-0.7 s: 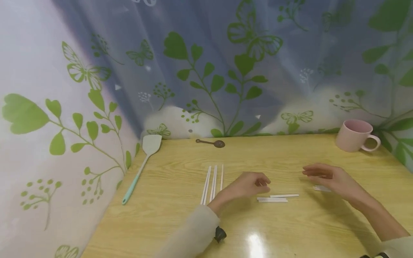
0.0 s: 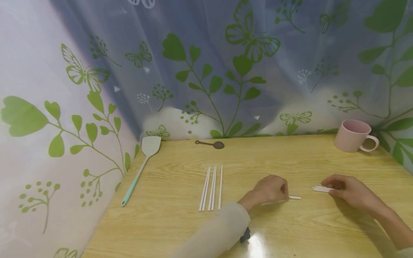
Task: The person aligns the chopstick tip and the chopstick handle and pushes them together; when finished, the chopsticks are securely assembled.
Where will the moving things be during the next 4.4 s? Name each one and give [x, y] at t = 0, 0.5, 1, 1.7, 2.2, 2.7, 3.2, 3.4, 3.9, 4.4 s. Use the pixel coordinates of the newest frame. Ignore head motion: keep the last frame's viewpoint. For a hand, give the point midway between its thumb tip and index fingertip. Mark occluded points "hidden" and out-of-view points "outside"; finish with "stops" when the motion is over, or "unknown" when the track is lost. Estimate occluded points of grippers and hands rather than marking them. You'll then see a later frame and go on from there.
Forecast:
white chopstick handle: [292, 197] [291, 196] [282, 177] [241, 175] [236, 166] [235, 168] [235, 168] [235, 169] [237, 175] [238, 175]
white chopstick tip: [325, 188] [327, 188] [332, 175] [300, 170] [272, 161] [271, 162] [271, 165] [270, 167] [270, 172] [270, 171]
left hand: [282, 195] [283, 193] [276, 177] [242, 173] [240, 164] [241, 164] [241, 165] [241, 166] [245, 170] [246, 171]
right hand: [319, 185] [319, 187] [321, 173] [287, 166] [263, 159] [261, 161] [259, 163] [258, 165] [256, 169] [256, 169]

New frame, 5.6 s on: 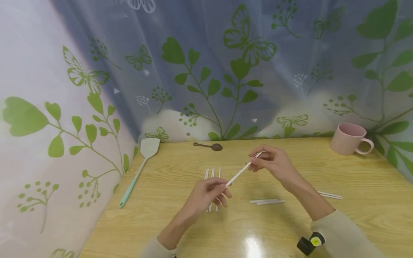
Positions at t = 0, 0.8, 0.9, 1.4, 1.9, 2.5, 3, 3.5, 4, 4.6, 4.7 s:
white chopstick handle: [236, 177] [221, 199] stops
white chopstick tip: [253, 160] [227, 175] [227, 175] [224, 176] stops
white chopstick handle: [264, 201] [264, 201] [264, 201] [264, 201] [264, 201] [264, 201] [264, 201] [270, 199] [269, 195] [257, 178] [256, 179]
white chopstick tip: [330, 194] [330, 194] [330, 194] [330, 194] [330, 194] [330, 194] [330, 194] [330, 194] [322, 192] [321, 171] [318, 170]
left hand: [228, 182] [223, 204] [222, 203] [222, 202] [224, 201] [255, 188] [264, 199] [265, 199] [264, 195] [254, 177] [253, 177]
right hand: [247, 156] [226, 165] [226, 166] [223, 166] [225, 166] [262, 168] [297, 177] [314, 186] [313, 190] [312, 175] [310, 173]

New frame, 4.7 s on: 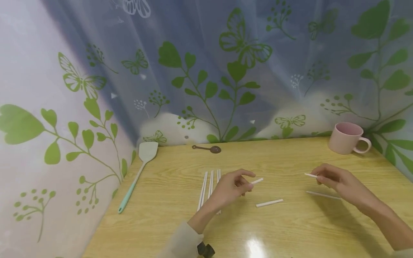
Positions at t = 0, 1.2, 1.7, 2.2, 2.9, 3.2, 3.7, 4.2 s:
white chopstick handle: [254, 183] [230, 182] [228, 179] [229, 179] stops
white chopstick tip: [314, 176] [267, 173] [264, 173] stops
left hand: [252, 178] [235, 179] [235, 176] [237, 176] [239, 175] stops
right hand: [309, 173] [255, 172] [253, 170] stops

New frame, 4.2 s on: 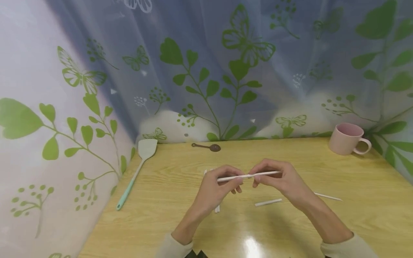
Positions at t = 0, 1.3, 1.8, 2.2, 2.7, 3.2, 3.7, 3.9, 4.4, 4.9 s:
white chopstick handle: [233, 178] [233, 190] [230, 201] [226, 195] stops
white chopstick tip: [265, 173] [238, 164] [230, 174] [230, 173] [227, 176] stops
left hand: [241, 175] [230, 200] [229, 203] [227, 200] [225, 196] [228, 195] [231, 190] [240, 186] [263, 191] [267, 196]
right hand: [251, 172] [237, 155] [229, 164] [230, 164] [228, 166] [230, 164] [236, 165] [247, 164] [292, 170] [311, 183]

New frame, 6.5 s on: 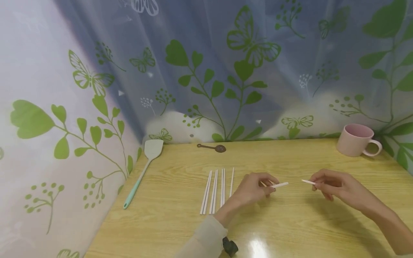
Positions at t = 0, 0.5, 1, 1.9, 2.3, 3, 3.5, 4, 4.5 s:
white chopstick handle: [276, 186] [265, 173] [260, 171] [260, 172] [258, 174] [259, 177] stops
white chopstick tip: [312, 183] [310, 172] [295, 167] [293, 169] [291, 171] [290, 174] [287, 173] stops
left hand: [273, 184] [268, 172] [266, 168] [264, 170] [264, 173] [265, 176] stops
right hand: [308, 180] [300, 170] [286, 166] [282, 168] [280, 171] [276, 173] stops

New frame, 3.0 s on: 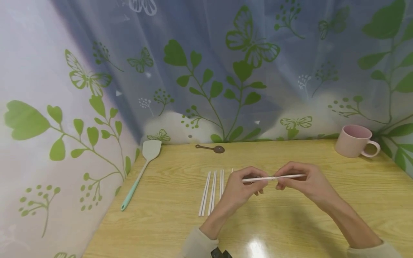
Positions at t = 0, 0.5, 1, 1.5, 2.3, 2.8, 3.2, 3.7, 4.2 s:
white chopstick handle: [258, 179] [258, 180] [258, 180] [257, 180] [263, 184] [249, 197] [240, 199] [236, 198] [234, 199]
white chopstick tip: [290, 176] [289, 176] [289, 177] [287, 178] [280, 166] [256, 170] [243, 175] [238, 175] [234, 179]
left hand: [264, 177] [265, 177] [265, 177] [264, 178] [256, 189] [248, 210] [239, 216] [238, 212] [238, 212]
right hand: [275, 174] [274, 175] [274, 176] [272, 177] [271, 165] [251, 163] [240, 167] [235, 167] [235, 166]

